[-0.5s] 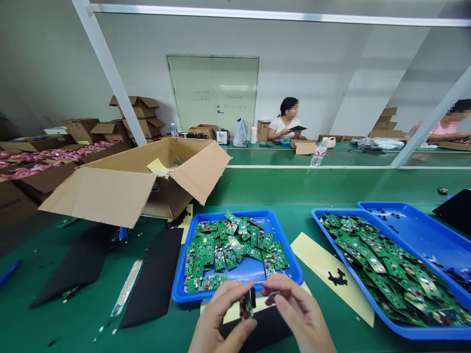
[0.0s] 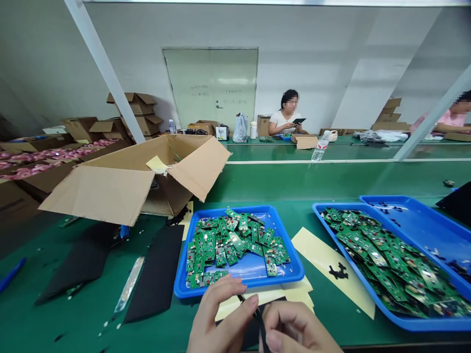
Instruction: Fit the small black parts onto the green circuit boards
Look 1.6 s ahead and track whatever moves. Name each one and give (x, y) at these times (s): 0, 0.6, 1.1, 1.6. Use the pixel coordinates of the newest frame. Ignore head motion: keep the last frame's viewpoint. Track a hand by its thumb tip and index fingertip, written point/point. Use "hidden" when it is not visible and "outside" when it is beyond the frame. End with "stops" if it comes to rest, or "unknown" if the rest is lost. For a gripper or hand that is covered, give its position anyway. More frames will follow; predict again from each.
green circuit board: (252, 312) (259, 332) (258, 331) (255, 330)
thin black adhesive strip: (261, 328) (266, 344) (264, 339) (254, 311)
left hand: (233, 310)/(256, 302) (253, 339)/(257, 303) outside/(263, 311) (257, 343)/(255, 296)

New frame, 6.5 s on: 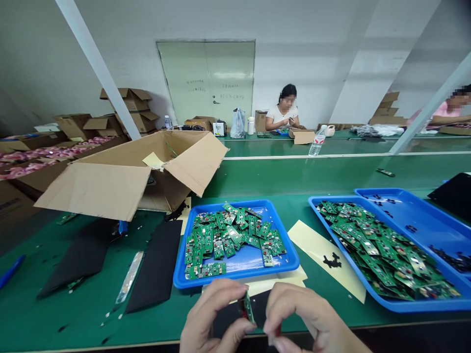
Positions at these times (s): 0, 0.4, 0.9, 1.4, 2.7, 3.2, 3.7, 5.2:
green circuit board: (247, 308) (247, 316) (252, 318) (253, 323) (255, 340) (254, 332) (253, 334) (251, 322)
thin black adhesive strip: hidden hidden hidden hidden (249, 319) (250, 318) (252, 314) (254, 328)
left hand: (249, 316)/(244, 293) (234, 315)/(242, 313) (240, 321)/(243, 312) (253, 342)/(247, 311) outside/(248, 324) unknown
right hand: (272, 341)/(263, 337) (257, 329)/(263, 334) (258, 334)/(268, 337) (263, 339)/(267, 342) (283, 319)/(274, 327) (266, 322)/(259, 331) (266, 320)/(263, 337) (268, 329)/(256, 330)

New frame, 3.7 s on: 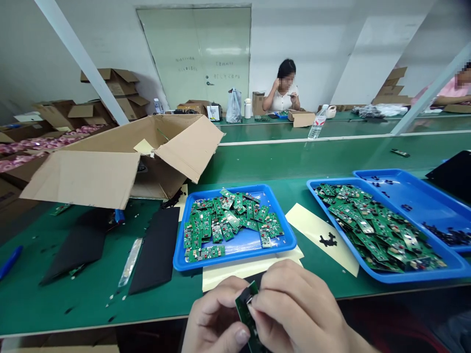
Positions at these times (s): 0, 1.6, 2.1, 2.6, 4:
green circuit board: (248, 314) (245, 303) (245, 306) (248, 307) (250, 303)
thin black adhesive strip: (247, 295) (248, 309) (246, 311) (250, 312) hidden
right hand: (261, 300)/(258, 316) (263, 308)/(250, 311) (266, 311)/(248, 315) (275, 318)/(264, 306) (257, 315)/(246, 273)

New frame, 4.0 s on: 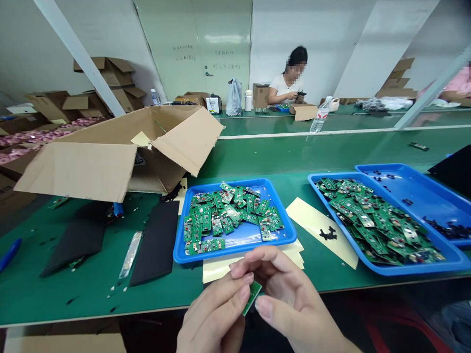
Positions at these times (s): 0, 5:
right hand: (259, 309)/(248, 266) (248, 253)/(243, 261)

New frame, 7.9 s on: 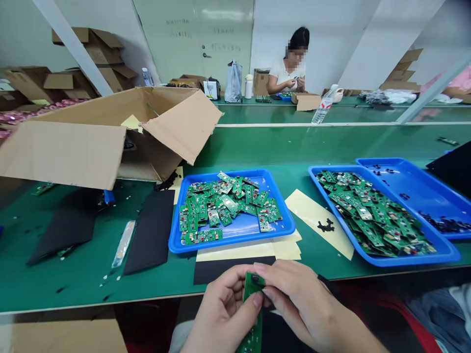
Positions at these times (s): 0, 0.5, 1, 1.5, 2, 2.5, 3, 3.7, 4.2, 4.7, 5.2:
green circuit board: (252, 314) (256, 314) (254, 313) (260, 318) (259, 316) (257, 313) (256, 314) (254, 315) (254, 317) (255, 277) (246, 272)
thin black adhesive strip: (322, 282) (327, 285) (330, 290) (332, 282) (336, 292) (335, 281) (350, 286) (334, 245) (324, 248) (271, 249) (286, 317)
left hand: (270, 294)/(267, 275) (258, 283)/(267, 271) (260, 278)/(266, 265) (262, 281)/(267, 268) (261, 279)/(269, 270) (262, 277)/(269, 268) (263, 280)/(269, 301) (267, 278)/(260, 304) (270, 278)/(277, 332) (261, 287)/(272, 265) (234, 282)/(255, 274)
right hand: (272, 293)/(248, 270) (270, 287)/(250, 268) (274, 287)/(255, 268) (272, 290)/(249, 274) (272, 296)/(252, 274) (276, 282)/(257, 254) (276, 285)/(250, 264) (285, 275)/(270, 275) (273, 273)/(263, 279) (295, 277)/(285, 253) (372, 238)/(341, 204)

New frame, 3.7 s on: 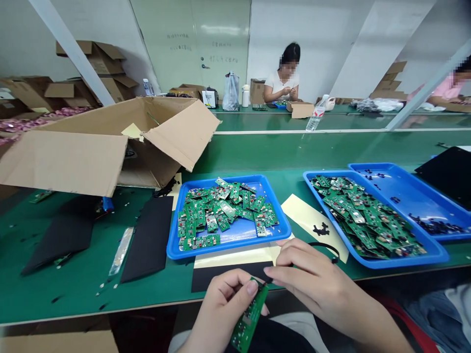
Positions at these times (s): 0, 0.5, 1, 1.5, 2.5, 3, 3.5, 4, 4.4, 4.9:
green circuit board: (249, 316) (250, 318) (251, 279) (242, 274) (251, 287) (247, 275) (245, 264) (242, 276) (248, 287) (257, 278)
thin black adhesive strip: (324, 246) (315, 250) (266, 251) (280, 316) (275, 316) (255, 277) (249, 259) (251, 257) (269, 258) (281, 243)
left hand: (262, 279)/(256, 306) (265, 280)/(272, 333) (256, 289)/(267, 267) (231, 284)/(251, 276) (248, 294)/(256, 260) (248, 297)/(251, 254) (233, 278)/(249, 251) (234, 269)/(255, 266) (253, 271)/(254, 313) (253, 279)/(266, 279)
right hand: (279, 276)/(265, 277) (267, 275)/(259, 281) (288, 278)/(277, 254) (354, 238)/(326, 208) (255, 295)/(241, 253) (269, 281)/(255, 280) (264, 263)/(251, 269) (271, 258)/(255, 262) (281, 271)/(263, 271) (324, 261)/(321, 236)

